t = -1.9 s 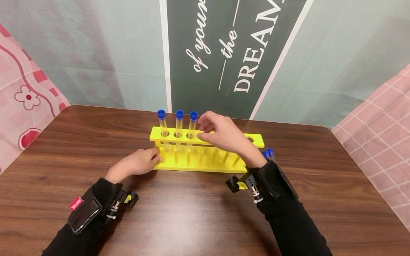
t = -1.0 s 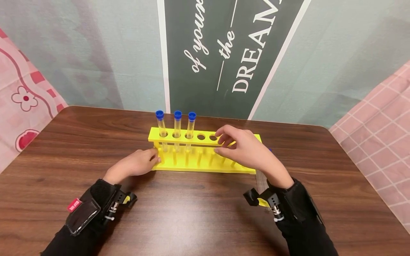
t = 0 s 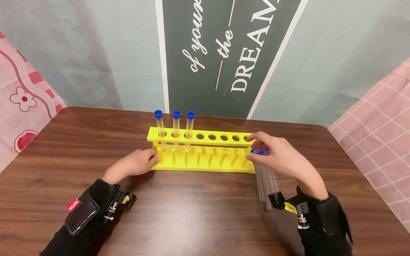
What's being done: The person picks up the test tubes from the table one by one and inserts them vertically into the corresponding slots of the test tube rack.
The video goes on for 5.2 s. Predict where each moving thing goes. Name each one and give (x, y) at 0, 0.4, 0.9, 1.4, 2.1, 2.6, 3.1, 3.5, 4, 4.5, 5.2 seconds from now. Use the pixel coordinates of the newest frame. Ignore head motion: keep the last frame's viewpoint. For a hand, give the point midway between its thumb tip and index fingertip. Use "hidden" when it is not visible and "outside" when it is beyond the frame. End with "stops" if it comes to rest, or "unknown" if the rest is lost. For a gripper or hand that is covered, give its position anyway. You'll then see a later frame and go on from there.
clear test tube with blue cap: (274, 178) (274, 178) (274, 178) (274, 178) (272, 173) (272, 173) (273, 173) (273, 173) (273, 173) (275, 171) (276, 167)
right hand: (252, 150) (262, 150) (267, 152) (274, 152) (277, 159) (277, 161) (277, 164) (277, 164) (277, 164) (278, 162) (279, 157)

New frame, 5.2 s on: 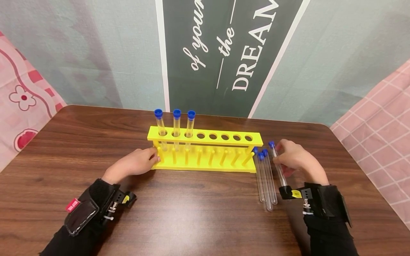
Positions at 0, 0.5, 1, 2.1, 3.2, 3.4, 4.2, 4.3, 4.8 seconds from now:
clear test tube with blue cap: (279, 168) (279, 164) (279, 165) (263, 166) (247, 163) (245, 163) (238, 164) stops
right hand: (280, 157) (280, 153) (279, 152) (270, 156) (254, 158) (251, 159) (244, 161) stops

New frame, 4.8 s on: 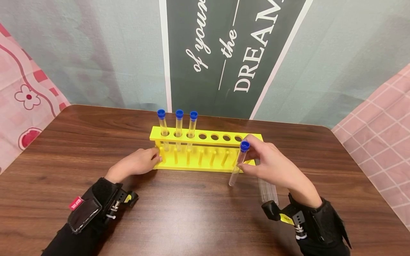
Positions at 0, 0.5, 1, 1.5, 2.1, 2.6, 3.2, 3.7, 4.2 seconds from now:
clear test tube with blue cap: (238, 164) (237, 163) (236, 163) (228, 161) (218, 158) (215, 151) (213, 145) (211, 137) (211, 128)
right hand: (246, 163) (245, 162) (242, 161) (235, 158) (225, 154) (220, 148) (218, 141) (217, 132) (216, 122)

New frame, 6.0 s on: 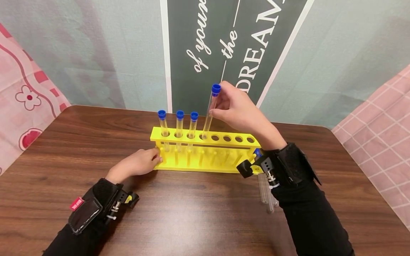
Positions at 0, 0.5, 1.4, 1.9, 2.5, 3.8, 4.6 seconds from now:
clear test tube with blue cap: (210, 112) (209, 120) (206, 129) (205, 132) stops
right hand: (215, 105) (215, 114) (211, 124) (211, 126) (211, 127) (218, 130) (226, 134)

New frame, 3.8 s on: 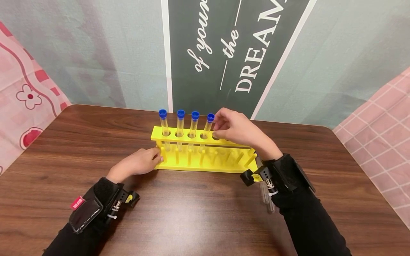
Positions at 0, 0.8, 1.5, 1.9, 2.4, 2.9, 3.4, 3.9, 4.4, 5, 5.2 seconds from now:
right hand: (218, 130) (227, 134) (242, 142) (252, 144) (266, 145) (273, 149) (278, 154) (279, 158) (278, 163) (277, 166) (277, 166)

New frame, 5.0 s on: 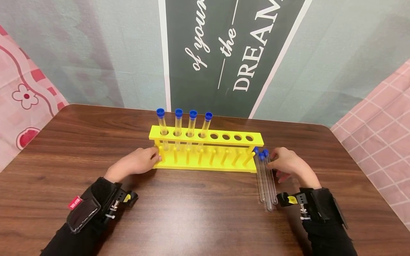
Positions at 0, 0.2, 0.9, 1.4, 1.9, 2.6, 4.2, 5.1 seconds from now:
clear test tube with blue cap: (270, 177) (270, 177) (273, 176) (273, 176) (273, 176) (274, 175) (277, 168) (272, 164)
right hand: (275, 165) (275, 165) (274, 167) (274, 167) (275, 167) (276, 166) (278, 155) (277, 154)

